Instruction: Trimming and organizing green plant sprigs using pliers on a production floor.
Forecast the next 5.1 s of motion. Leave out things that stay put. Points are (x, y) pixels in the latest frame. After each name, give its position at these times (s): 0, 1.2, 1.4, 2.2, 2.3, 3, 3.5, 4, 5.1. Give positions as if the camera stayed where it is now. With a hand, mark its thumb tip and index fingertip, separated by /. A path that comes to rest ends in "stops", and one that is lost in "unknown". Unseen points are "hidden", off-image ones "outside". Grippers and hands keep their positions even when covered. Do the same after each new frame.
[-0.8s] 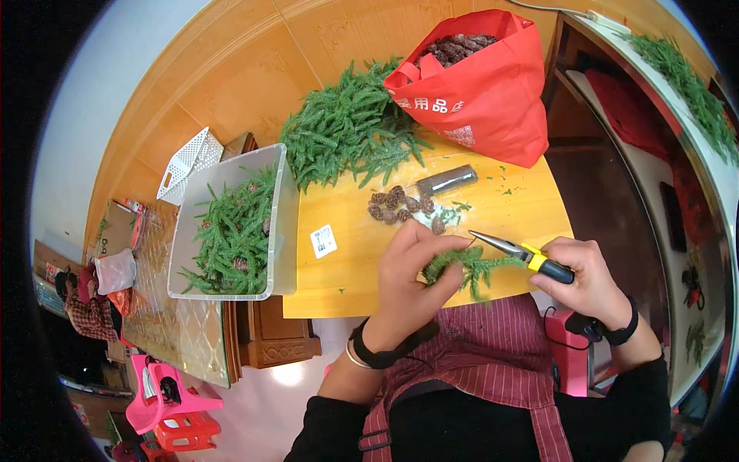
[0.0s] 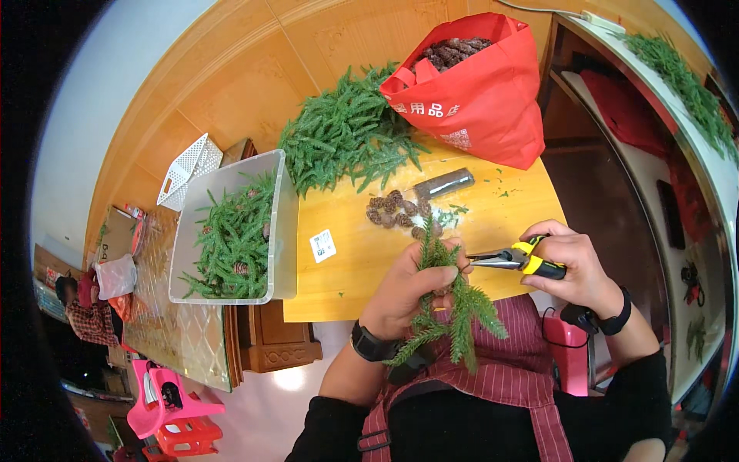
yellow and black needle-nose pliers: (521, 259) (530, 248) (531, 250) (524, 257) (525, 260) (527, 282) (525, 282) (515, 249) (513, 252)
green pine sprig with cone: (448, 295) (455, 280) (452, 271) (452, 270) (452, 269) (459, 278) (443, 270) stops
left hand: (453, 267)/(462, 244) (452, 273)/(454, 258) (448, 268)/(443, 249) (443, 266)/(436, 250) (444, 265)/(437, 249) (453, 274)/(453, 260) (440, 267)/(439, 249) stops
right hand: (525, 286)/(537, 268) (532, 286)/(539, 268) (535, 284)/(547, 268) (534, 290)/(550, 273) (535, 294)/(553, 279) (561, 284)/(571, 304) (553, 295)/(547, 331) (529, 284)/(545, 263) (531, 282)/(548, 267)

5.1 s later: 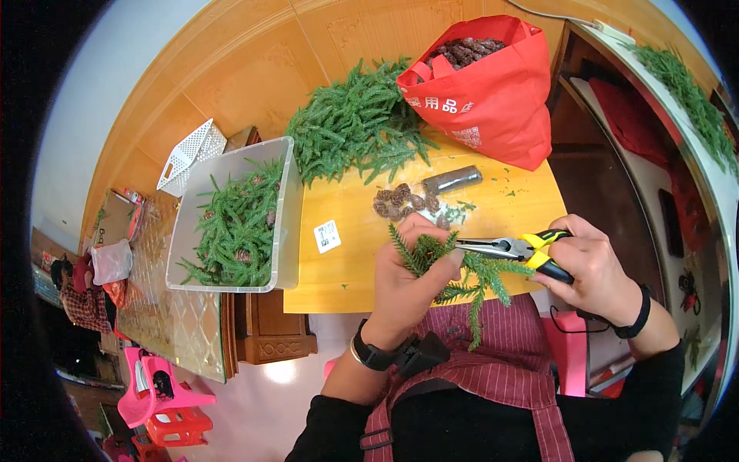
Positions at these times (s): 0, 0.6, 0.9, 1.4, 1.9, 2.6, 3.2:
yellow and black needle-nose pliers: (523, 248) (526, 242) (524, 246) (529, 244) (525, 249) (520, 198) (509, 194)
green pine sprig with cone: (456, 263) (455, 257) (457, 259) (460, 255) (459, 258) (480, 244) (482, 247)
left hand: (457, 257)/(452, 243) (454, 249)/(449, 240) (456, 252)/(451, 244) (453, 255)/(438, 235) (453, 253)/(438, 232) (471, 251)/(460, 237) (475, 255)/(464, 237)
right hand: (539, 279)/(557, 265) (532, 291)/(555, 264) (532, 290)/(554, 262) (535, 292)/(554, 264) (532, 288)/(548, 266) (496, 272)/(503, 229) (492, 258)/(493, 228)

